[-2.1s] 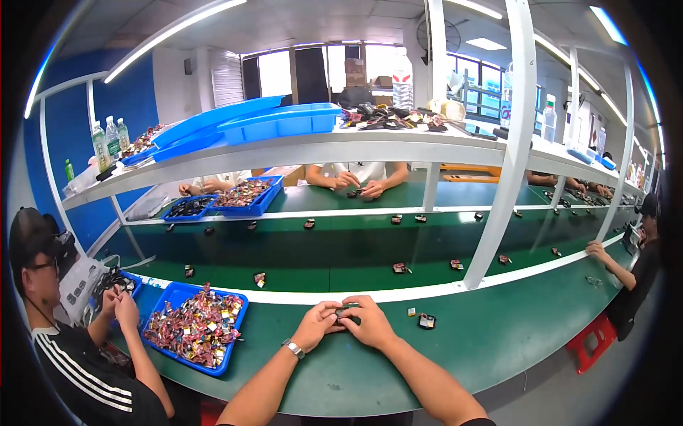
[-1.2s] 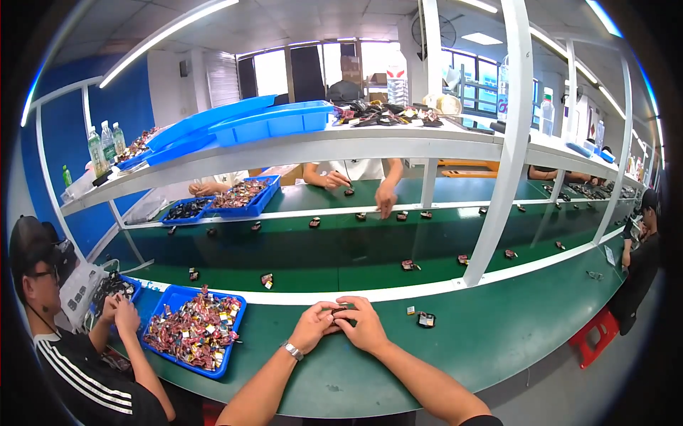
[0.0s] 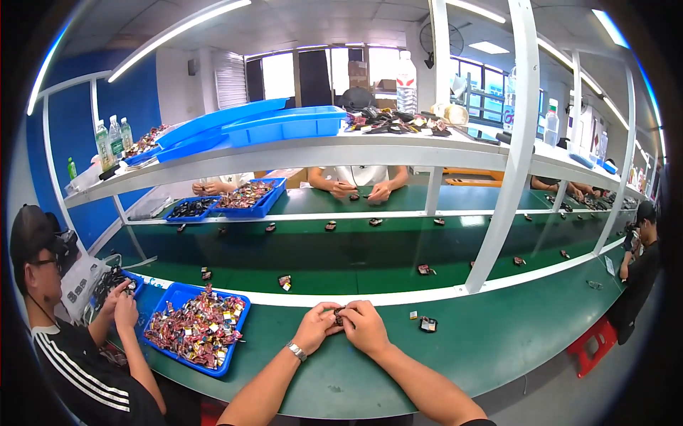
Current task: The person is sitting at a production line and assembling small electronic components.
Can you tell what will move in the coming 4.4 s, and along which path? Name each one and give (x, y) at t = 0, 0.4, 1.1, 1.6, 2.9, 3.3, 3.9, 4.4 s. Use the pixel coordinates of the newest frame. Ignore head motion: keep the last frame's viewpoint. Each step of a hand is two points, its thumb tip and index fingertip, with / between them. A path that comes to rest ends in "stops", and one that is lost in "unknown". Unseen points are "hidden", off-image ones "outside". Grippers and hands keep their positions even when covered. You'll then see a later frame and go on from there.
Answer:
left hand: (334, 317)/(338, 307) (335, 316)/(338, 307) (335, 317)/(339, 308) (333, 315)/(336, 306) (319, 301)/(330, 302) (338, 316)/(346, 307) (339, 322)/(345, 309) (340, 328)/(346, 311)
right hand: (344, 318)/(342, 313) (343, 319)/(341, 313) (344, 317)/(342, 313) (340, 321)/(339, 312) (335, 322)/(332, 293) (345, 327)/(347, 319) stops

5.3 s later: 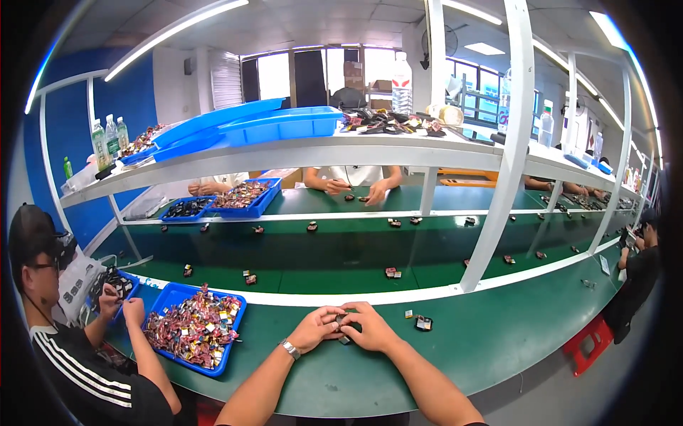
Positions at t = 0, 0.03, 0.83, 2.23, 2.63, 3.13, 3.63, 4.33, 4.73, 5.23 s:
right hand: (345, 329)/(344, 325) (345, 330)/(344, 325) (342, 328)/(342, 323) (340, 325)/(338, 319) (341, 325)/(339, 317) (341, 321)/(342, 314) (341, 319)/(343, 313) stops

